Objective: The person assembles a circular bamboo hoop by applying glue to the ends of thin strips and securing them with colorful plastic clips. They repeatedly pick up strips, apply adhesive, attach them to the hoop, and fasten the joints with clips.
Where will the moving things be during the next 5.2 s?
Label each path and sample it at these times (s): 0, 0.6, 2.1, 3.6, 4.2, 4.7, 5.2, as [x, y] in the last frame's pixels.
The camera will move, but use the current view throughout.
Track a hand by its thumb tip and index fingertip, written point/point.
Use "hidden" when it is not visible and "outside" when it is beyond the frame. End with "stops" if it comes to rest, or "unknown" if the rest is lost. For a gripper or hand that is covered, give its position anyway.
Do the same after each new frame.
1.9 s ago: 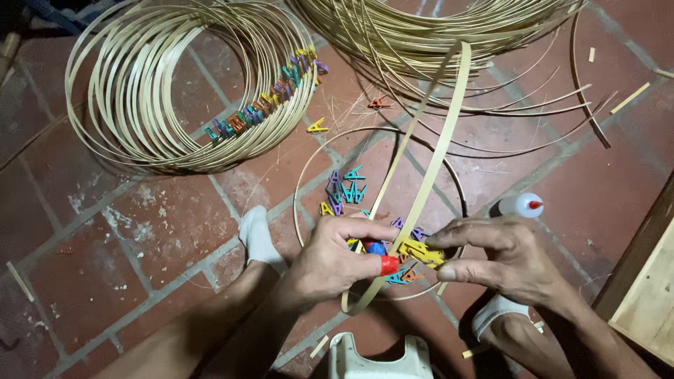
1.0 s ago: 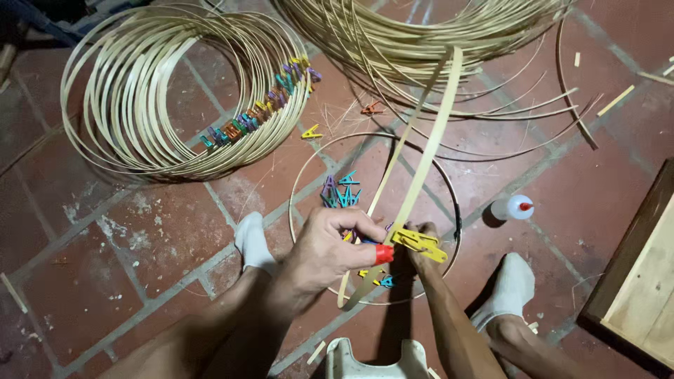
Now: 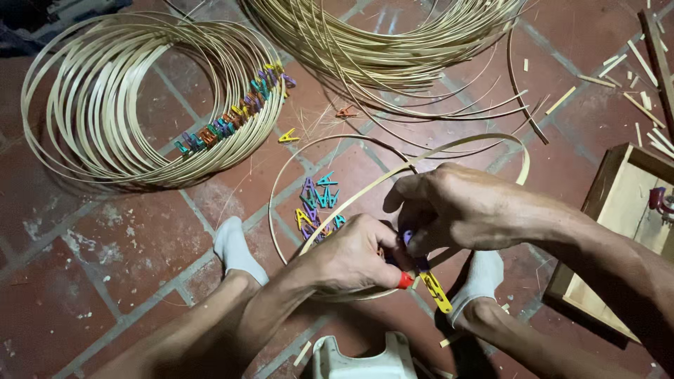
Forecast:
bamboo strip hoop: [411, 216] [140, 45] hidden hidden hidden hidden hidden
bamboo strip hoop: hidden hidden [346, 210] [364, 243] [362, 243] [357, 255] [357, 254]
yellow plastic clip: [435, 291] [186, 93] hidden hidden hidden hidden hidden
purple plastic clip: [414, 248] [109, 61] hidden hidden hidden hidden hidden
left hand: [404, 280]/[405, 275] [139, 118]/[135, 96] [278, 121]/[284, 118] [264, 190]/[260, 179] [286, 193]/[290, 186] [353, 181]/[356, 185] [365, 186]/[364, 190]
right hand: [426, 238]/[390, 208] [442, 187]/[439, 187] [498, 179]/[497, 168] [446, 212]/[435, 195] [423, 201]/[416, 194] [399, 201]/[396, 196] [394, 196]/[389, 199]

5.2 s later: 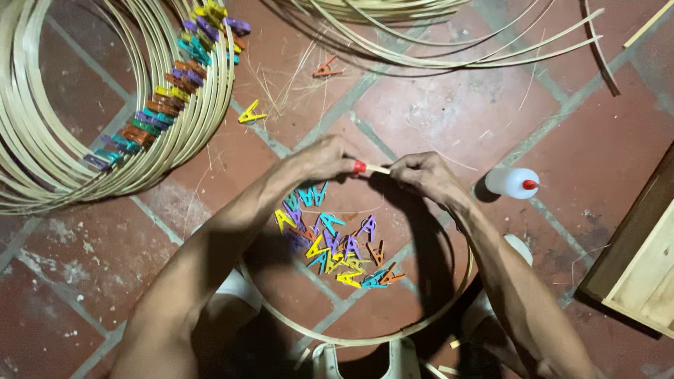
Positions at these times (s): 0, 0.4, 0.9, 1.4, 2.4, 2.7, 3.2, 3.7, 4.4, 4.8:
bamboo strip hoop: [356, 253] [356, 253] [339, 338] outside [382, 223] [364, 235] [331, 284] [310, 274] [322, 289] [317, 286]
white glue bottle with red cap: [512, 182] [512, 182] [512, 182] [512, 182] [512, 182] [518, 182] [523, 196] hidden hidden hidden
left hand: [362, 167]/[361, 170] [361, 159]/[364, 160] [343, 246]/[358, 235] outside [371, 315]/[384, 289] [361, 336]/[372, 274] [345, 342]/[353, 289] outside/[370, 325] outside/[387, 341] outside/[375, 331]
right hand: [400, 174]/[394, 176] [393, 166]/[389, 169] [442, 271]/[432, 271] outside [640, 184]/[657, 161] [498, 184]/[537, 157] [497, 181]/[525, 161] [535, 338]/[599, 262] outside/[550, 319] [539, 372]/[552, 302]

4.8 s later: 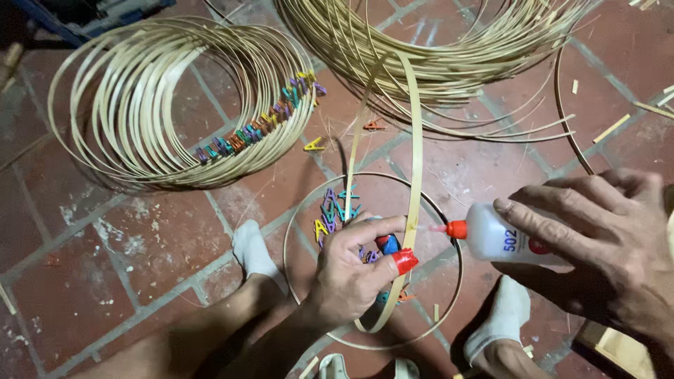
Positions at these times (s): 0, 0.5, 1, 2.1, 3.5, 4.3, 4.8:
bamboo strip hoop: [383, 192] [395, 181] [409, 169] [415, 202] [416, 252] [104, 64] [140, 108]
white glue bottle with red cap: [514, 234] [518, 215] [515, 227] stops
orange plastic clip: [404, 265] [404, 265] hidden [430, 267] [440, 341] [182, 138] hidden
purple plastic clip: hidden hidden hidden hidden [439, 290] [132, 102] [184, 158]
left hand: [407, 261]/[410, 224] [384, 237]/[392, 208] [391, 240]/[400, 220] [402, 271]/[413, 244] [416, 321]/[420, 307] [143, 133]/[151, 124] [176, 171]/[182, 167]
right hand: [505, 273]/[501, 200] [506, 218]/[532, 205] [413, 272]/[407, 260] [456, 283]/[440, 257] [446, 280]/[436, 252] [446, 207]/[444, 203] [458, 200]/[456, 204]

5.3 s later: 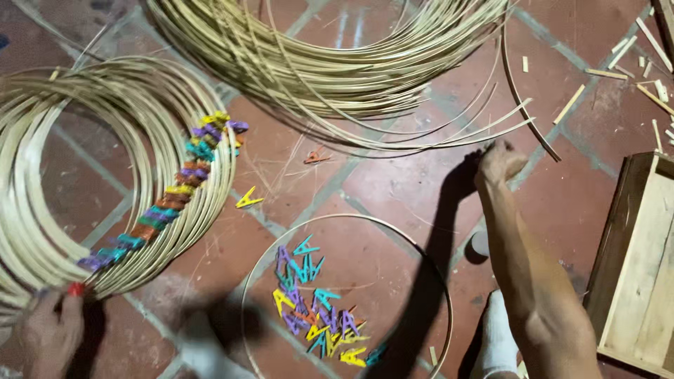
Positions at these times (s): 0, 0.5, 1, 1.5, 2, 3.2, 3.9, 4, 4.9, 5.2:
bamboo strip hoop: hidden [482, 67] [345, 291] [339, 314] [345, 306] [347, 334] [345, 340] [345, 343] outside outside
left hand: [83, 289]/[78, 294] [219, 298]/[223, 290] [238, 188]/[260, 191] [221, 284]/[209, 279] [219, 283]/[215, 272] [241, 286]/[251, 283] [349, 256]/[345, 264] [348, 258]/[346, 266] outside outside
right hand: [492, 141]/[487, 143] [472, 91]/[476, 90] [464, 248]/[461, 232] [431, 262]/[429, 251] [428, 263]/[423, 251] [408, 265]/[401, 254] [390, 264]/[386, 262] [386, 262]/[382, 265] outside outside

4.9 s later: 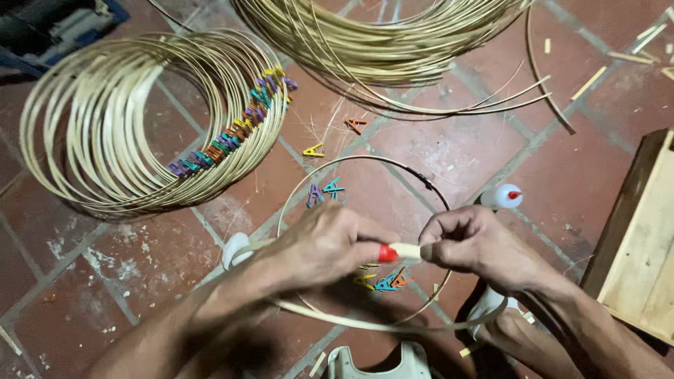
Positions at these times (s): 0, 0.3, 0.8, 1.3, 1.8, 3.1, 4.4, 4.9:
bamboo strip hoop: [369, 286] [338, 319] [402, 185] [371, 169] [361, 189] [366, 165] [393, 176] [418, 171]
white glue bottle with red cap: [502, 197] [502, 197] [503, 194] [503, 191] [485, 197] [489, 170] [486, 196] [486, 196]
orange plastic clip: [398, 280] [398, 280] [398, 280] [398, 280] hidden hidden [412, 244] [418, 246]
left hand: [376, 252]/[389, 245] [378, 321]/[400, 301] [392, 255]/[397, 245] [379, 230]/[381, 199] [382, 256]/[378, 212] [367, 253]/[367, 213] [387, 257]/[393, 226] [387, 251]/[390, 230]
right hand: [431, 250]/[430, 256] [433, 301]/[435, 308] [465, 216]/[475, 199] [485, 197]/[513, 183] [471, 230]/[483, 176] [478, 188]/[503, 156] [426, 259]/[412, 233] [436, 234]/[433, 223]

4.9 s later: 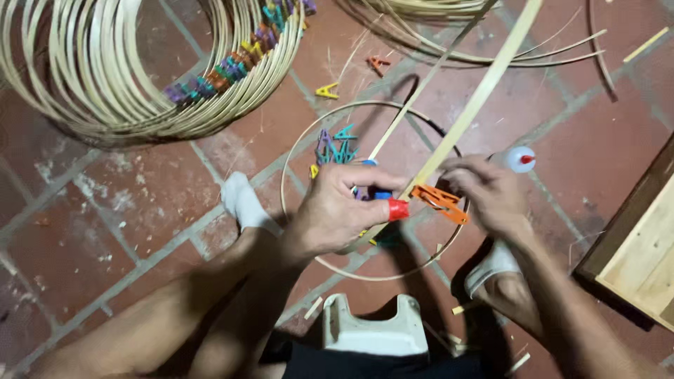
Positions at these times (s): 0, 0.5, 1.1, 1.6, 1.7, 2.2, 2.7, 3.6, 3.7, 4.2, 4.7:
bamboo strip hoop: [448, 121] [436, 138] [426, 168] [421, 170] [436, 178] [405, 187] [293, 173] [263, 205] [266, 205] [273, 204] [262, 206]
orange plastic clip: [440, 204] [443, 221] [442, 259] [433, 261] [435, 266] [406, 262] [307, 239] [306, 261] [310, 264] [318, 274] [314, 271]
teal plastic clip: hidden hidden [422, 199] [420, 191] [421, 190] [383, 165] [461, 174] [461, 174] [461, 174] hidden hidden
teal plastic clip: hidden hidden hidden hidden hidden hidden hidden [416, 202] [424, 197] [379, 189] [326, 210]
left hand: [402, 208]/[407, 186] [407, 218]/[409, 211] [403, 247]/[411, 236] [401, 248]/[412, 236] [402, 248]/[411, 235] [382, 239]/[391, 230] [270, 227]/[279, 220] [281, 248]/[293, 239] [287, 246]/[297, 238] [296, 254]/[308, 245] [291, 254]/[300, 242]
right hand: [449, 197]/[445, 185] [397, 226]/[401, 214] [412, 219]/[397, 180] [419, 219]/[404, 153] [419, 202]/[399, 132] [383, 177]/[384, 173] [354, 190]/[360, 179] [411, 206]/[415, 195] [416, 206]/[422, 196] [399, 184]/[394, 156] [363, 198]/[359, 146]

